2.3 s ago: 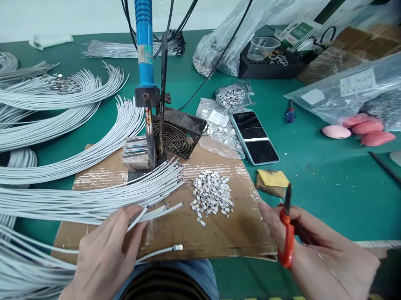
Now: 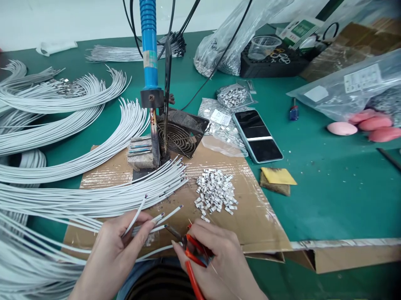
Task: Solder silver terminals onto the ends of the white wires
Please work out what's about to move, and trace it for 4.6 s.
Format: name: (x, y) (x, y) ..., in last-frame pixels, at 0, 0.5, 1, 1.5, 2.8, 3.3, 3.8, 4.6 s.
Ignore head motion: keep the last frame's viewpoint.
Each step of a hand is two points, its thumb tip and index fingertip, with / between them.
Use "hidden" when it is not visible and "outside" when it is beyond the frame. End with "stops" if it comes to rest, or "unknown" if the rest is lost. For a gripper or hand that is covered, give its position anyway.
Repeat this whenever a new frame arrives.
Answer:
red-handled scissors: (190, 253) (190, 252) (191, 254) (209, 242) (191, 252) (190, 251) (189, 250) (192, 248)
thin solder wire: (216, 272) (216, 271) (219, 273) (238, 266) (218, 273) (215, 268) (215, 269) (218, 271)
white wire: (133, 221) (133, 222) (133, 223) (128, 226) (125, 230) stops
white wire: (166, 218) (166, 219) (167, 221) (164, 228) (163, 239) stops
left hand: (152, 220)/(153, 232) (153, 221)/(154, 232) (153, 222)/(155, 233) (151, 224)/(151, 241) (148, 229)/(148, 250) stops
right hand: (177, 237)/(202, 259) (178, 237)/(203, 259) (185, 243)/(206, 259) (193, 221)/(218, 248) (185, 236)/(198, 256) (178, 233)/(196, 251) (180, 238)/(199, 251) (185, 234)/(205, 251)

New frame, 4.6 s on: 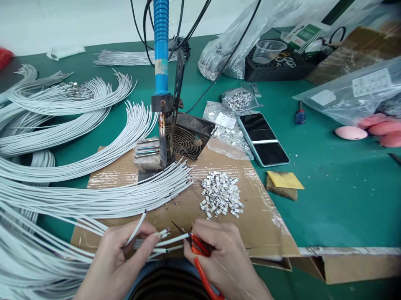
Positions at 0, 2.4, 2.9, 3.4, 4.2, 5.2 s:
red-handled scissors: (198, 250) hidden (361, 199) stops
thin solder wire: (226, 273) hidden hidden hidden hidden (209, 253)
white wire: (135, 231) (153, 219) (155, 222) (171, 237) (165, 242) (160, 237)
white wire: (172, 240) (173, 215) (173, 216) (171, 213) stops
left hand: (158, 230)/(157, 251) (160, 221)/(163, 220) (154, 229)/(164, 224) (173, 230)/(176, 242) (175, 231)/(173, 254) (175, 228)/(169, 244)

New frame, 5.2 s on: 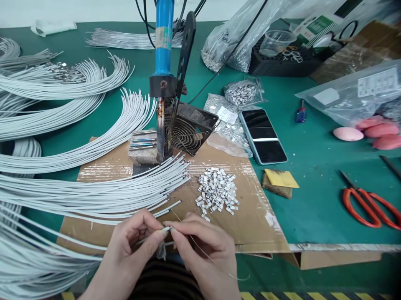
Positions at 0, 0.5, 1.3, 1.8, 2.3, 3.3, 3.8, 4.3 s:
thin solder wire: (204, 253) (200, 239) (201, 245) (202, 239) (200, 240) (249, 253) (255, 244) (215, 244)
white wire: (154, 234) (150, 238) (147, 240) (150, 237) (144, 231) (146, 226) stops
small silver terminal: hidden hidden hidden hidden hidden (202, 209) (207, 211) (172, 219)
left hand: (169, 225)/(162, 242) (171, 231)/(160, 250) (171, 232)/(157, 251) (166, 221)/(159, 244) (165, 219)/(159, 228) stops
right hand: (169, 230)/(161, 228) (169, 236)/(165, 240) (171, 235)/(167, 248) (169, 223)/(167, 237) (178, 222)/(169, 230) (206, 209)/(208, 212) (210, 210)/(207, 211) (178, 222)/(172, 222)

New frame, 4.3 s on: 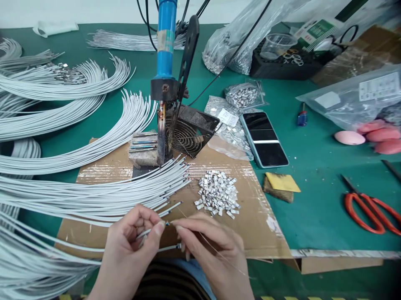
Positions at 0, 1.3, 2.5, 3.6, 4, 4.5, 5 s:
thin solder wire: (216, 251) (216, 248) (207, 238) (203, 201) (204, 197) stops
white wire: (145, 232) (147, 232) (144, 211) (140, 184) stops
small silver terminal: (172, 223) (171, 223) (166, 201) (162, 172) (162, 168) stops
left hand: (166, 223)/(161, 230) (170, 227)/(165, 233) (161, 203)/(158, 210) (154, 175)/(153, 179) (156, 171)/(152, 175) stops
right hand: (178, 226)/(172, 227) (175, 219)/(170, 224) (194, 206)/(193, 222) (174, 179)/(178, 190) (176, 174)/(181, 187) stops

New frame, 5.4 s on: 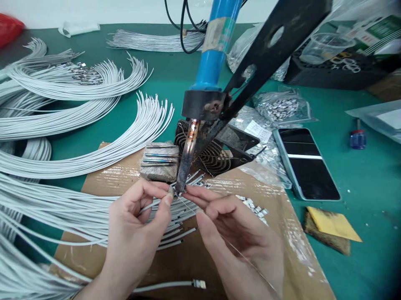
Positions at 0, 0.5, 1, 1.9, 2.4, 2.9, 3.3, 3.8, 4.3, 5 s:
left hand: (168, 194)/(167, 201) (168, 195)/(167, 202) (168, 196)/(168, 202) (168, 195)/(168, 202) (169, 196)/(168, 204) (169, 197)/(168, 204) (173, 198)/(170, 204) (174, 200)/(170, 206) (175, 199)/(170, 205) (170, 199)/(169, 206)
right hand: (195, 205)/(203, 225) (196, 206)/(202, 224) (194, 206)/(200, 224) (196, 206)/(204, 224) (192, 207)/(200, 223) (193, 208)/(199, 224) (193, 208)/(199, 223) (191, 209)/(199, 225) (191, 209)/(197, 223) (190, 208)/(193, 221)

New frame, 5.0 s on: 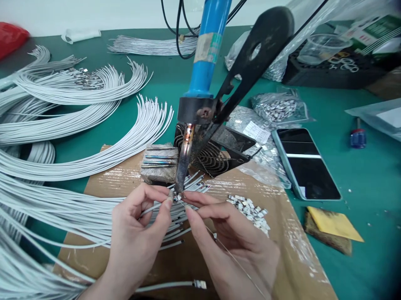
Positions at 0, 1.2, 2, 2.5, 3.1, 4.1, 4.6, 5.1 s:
thin solder wire: (233, 257) (233, 258) (232, 258) (231, 256) (231, 256) (334, 289) outside outside
white wire: (149, 210) (150, 210) (150, 212) (151, 214) (156, 215) (178, 293) stops
white wire: hidden hidden hidden hidden hidden (164, 249) (169, 260) (163, 272)
small silver terminal: (179, 197) (179, 196) (178, 195) (178, 196) (178, 198) (196, 280) stops
small silver terminal: hidden hidden hidden hidden hidden (230, 268) (230, 268) (237, 271)
left hand: (170, 199)/(168, 206) (170, 198)/(169, 204) (168, 200)/(167, 207) (168, 202)/(169, 211) (167, 208)/(173, 212) outside (158, 256)/(168, 261) (170, 265)/(171, 279)
right hand: (188, 208)/(192, 221) (188, 210)/(193, 220) (191, 207)/(196, 220) (189, 206)/(193, 220) (190, 210)/(194, 223) (359, 260)/(276, 235) (252, 263)/(244, 272) (244, 276)/(232, 270)

